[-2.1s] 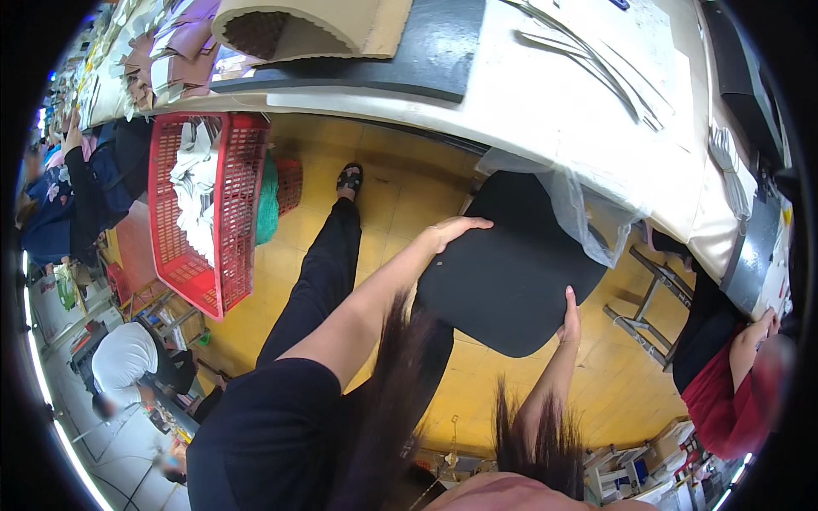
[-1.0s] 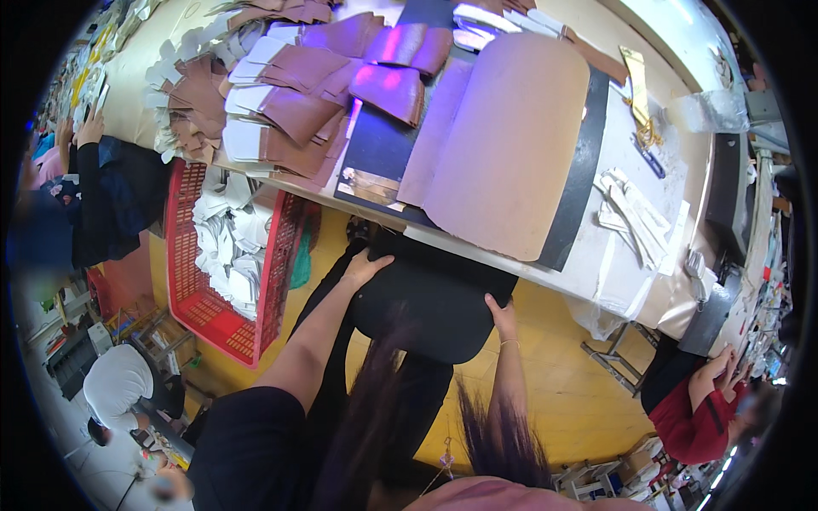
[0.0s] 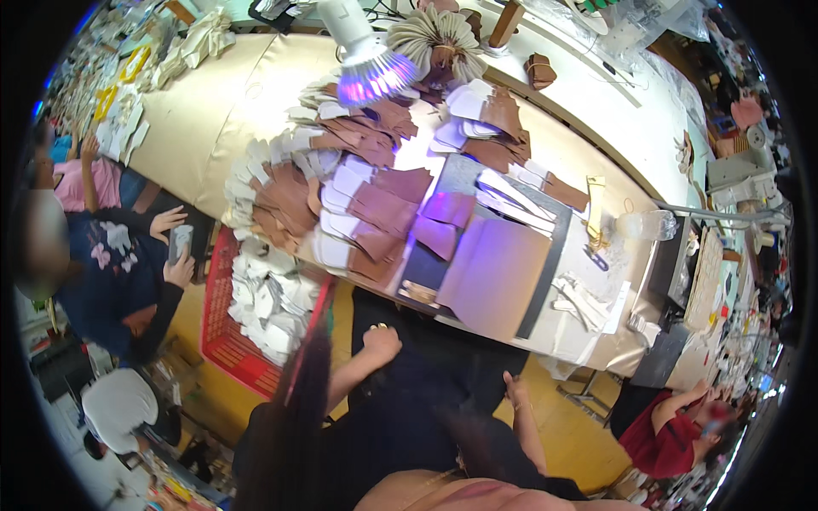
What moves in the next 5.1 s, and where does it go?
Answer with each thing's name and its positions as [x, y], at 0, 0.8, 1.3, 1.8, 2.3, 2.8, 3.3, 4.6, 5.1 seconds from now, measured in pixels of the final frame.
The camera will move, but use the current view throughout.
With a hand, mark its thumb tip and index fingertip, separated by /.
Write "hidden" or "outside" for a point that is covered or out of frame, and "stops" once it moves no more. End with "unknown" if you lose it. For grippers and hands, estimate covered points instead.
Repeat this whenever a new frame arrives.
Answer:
left hand: [400, 344]/[388, 337] [369, 297]/[367, 300] [369, 320]/[368, 322] [382, 316]/[379, 321] [357, 315]/[351, 318] [375, 302]/[358, 296] [396, 324]/[389, 319] [277, 159]/[264, 162] [272, 161]/[264, 165]
right hand: [503, 372]/[505, 382] [490, 333]/[491, 323] [484, 348]/[485, 338] [483, 330]/[483, 318] [470, 347]/[470, 338] [580, 305]/[582, 300] [576, 301]/[579, 296] [587, 311]/[593, 309] [586, 313]/[591, 311]

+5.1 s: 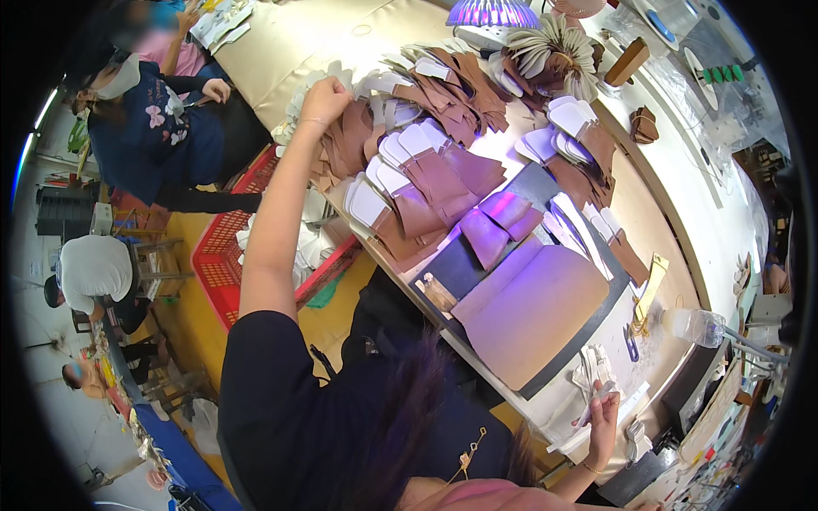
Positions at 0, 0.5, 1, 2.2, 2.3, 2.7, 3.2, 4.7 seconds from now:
brown leather strap with white tip: hidden [298, 105] [537, 345] [524, 342] [524, 343] [525, 342] [527, 344] hidden
white reinforcement strip: [594, 393] [598, 396] [620, 401] [523, 344] [523, 345] [524, 343] [522, 348] [501, 340]
left hand: [349, 97]/[340, 98] [299, 101]/[300, 99] [545, 336]/[545, 328] [526, 283]/[516, 314] [526, 286]/[517, 314] [520, 312]/[516, 316] [513, 314]/[511, 314] unknown
right hand: [597, 399]/[602, 399] [598, 398]/[601, 398] [623, 407]/[623, 401] [538, 334]/[541, 347] [539, 333]/[542, 346] [539, 334]/[542, 345] [546, 350]/[547, 349] [547, 360]/[547, 364]

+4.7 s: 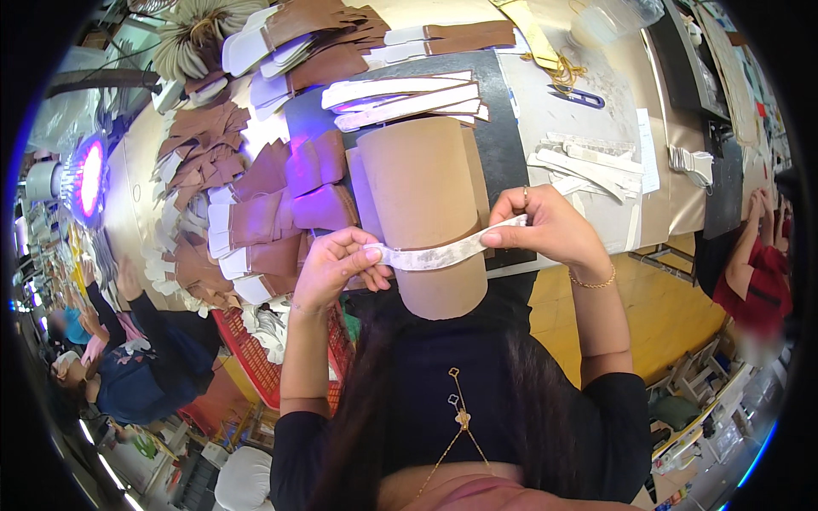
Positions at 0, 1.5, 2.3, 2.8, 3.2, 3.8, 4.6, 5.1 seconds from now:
brown leather strap with white tip: hidden [427, 244] [434, 236] [392, 91] stops
white reinforcement strip: [437, 257] [427, 246] [435, 239] [391, 90] stops
white reinforcement strip: hidden hidden hidden hidden hidden [628, 140] [617, 127] [592, 115]
right hand: [483, 240]/[496, 235] [420, 328]/[418, 250] [572, 175]/[573, 154] [607, 162]/[605, 145] [610, 164]/[611, 158] [628, 155]/[631, 147] [630, 155]/[628, 146] [614, 146]/[611, 137]

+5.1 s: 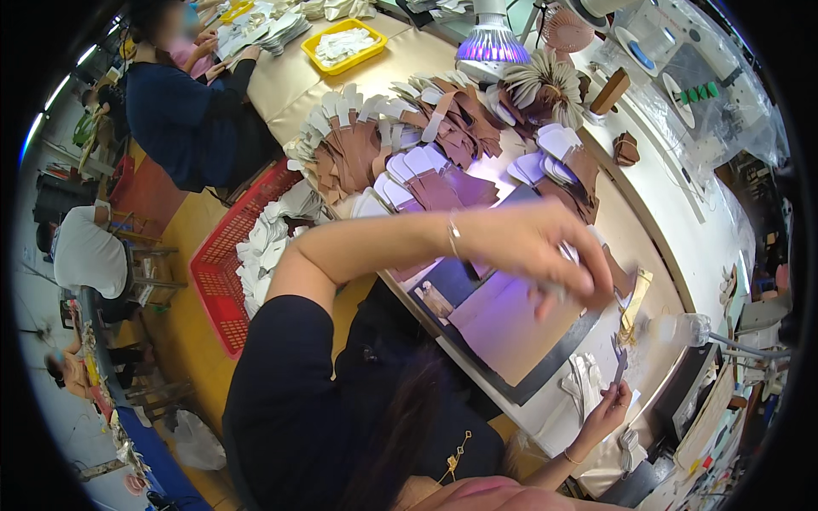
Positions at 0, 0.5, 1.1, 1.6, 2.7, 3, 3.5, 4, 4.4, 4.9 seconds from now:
brown leather strap with white tip: [593, 278] [535, 337] [538, 332] [539, 331] [535, 337] [529, 335] [509, 338] [519, 343] [517, 342] [525, 346]
white reinforcement strip: [620, 364] [604, 378] [543, 330] [543, 326] [543, 334] [543, 339] [526, 343] [517, 345] [515, 345] [524, 347]
left hand: [582, 291]/[591, 293] [507, 323]/[503, 316] [506, 288]/[494, 322] [503, 313]/[496, 324] [500, 317]/[491, 322] [486, 306]/[481, 313] [474, 302]/[471, 309] [472, 298]/[470, 305] [474, 298]/[472, 305] [478, 297]/[477, 299]
right hand: [615, 388]/[617, 383] [598, 398]/[600, 389] [535, 348]/[533, 356] [535, 345]/[533, 356] [529, 352]/[537, 366] [532, 371]/[539, 376] [529, 359]/[528, 367] [529, 358]/[520, 358] [520, 360]/[518, 355] [445, 352]/[490, 311]

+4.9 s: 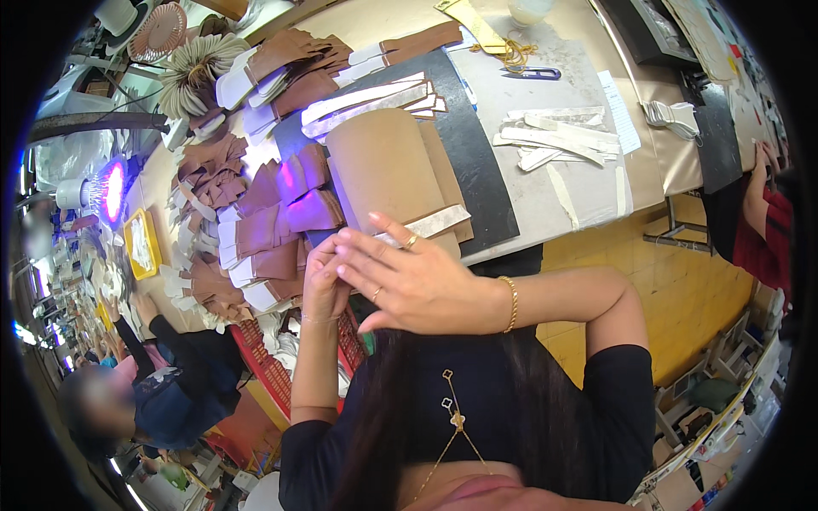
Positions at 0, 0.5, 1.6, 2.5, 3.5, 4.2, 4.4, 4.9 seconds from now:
brown leather strap with white tip: [412, 231] [407, 234] [352, 111] stops
white reinforcement strip: [413, 233] [408, 238] [352, 110] stops
brown leather strap with white tip: [194, 201] [194, 201] [194, 201] [193, 219] [401, 213] stops
white reinforcement strip: hidden hidden hidden [616, 58] [394, 226] [393, 221] stops
left hand: [345, 249]/[352, 245] [358, 248]/[364, 251] [262, 141]/[257, 145] [192, 228]/[187, 200] [335, 217]/[376, 235] [349, 227]/[379, 240] [363, 234]/[382, 241] [360, 232]/[382, 239]
right hand: [366, 328]/[346, 260] [441, 282]/[457, 202] [570, 125]/[567, 122] [628, 93]/[628, 81] [402, 219]/[417, 214] [401, 212]/[418, 210] stops

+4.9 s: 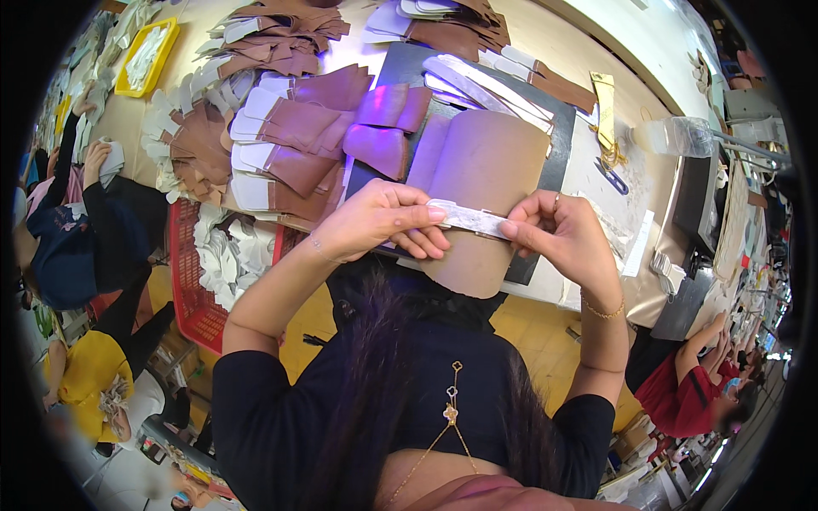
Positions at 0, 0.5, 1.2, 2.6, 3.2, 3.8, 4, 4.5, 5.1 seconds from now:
brown leather strap with white tip: [478, 220] [473, 222] [461, 228] [454, 226] [472, 217] [447, 215] [456, 212] [492, 93] [490, 87]
white reinforcement strip: [482, 222] [475, 228] [463, 234] [458, 222] [471, 214] [442, 216] [455, 209] [492, 90] [490, 86]
left hand: [438, 208]/[443, 223] [436, 211]/[438, 224] [416, 214]/[418, 223] [409, 207]/[417, 215] [409, 206]/[416, 214] [410, 205]/[412, 217] [427, 200]/[423, 207] [459, 62]/[443, 76] [239, 10]/[237, 13]
right hand: [505, 225]/[510, 229] [503, 229]/[517, 234] [515, 244]/[525, 249] [544, 226]/[552, 200] [416, 280]/[439, 213] [527, 262]/[526, 210] [559, 238]/[562, 214] [581, 228]/[588, 219] [583, 231]/[588, 231]

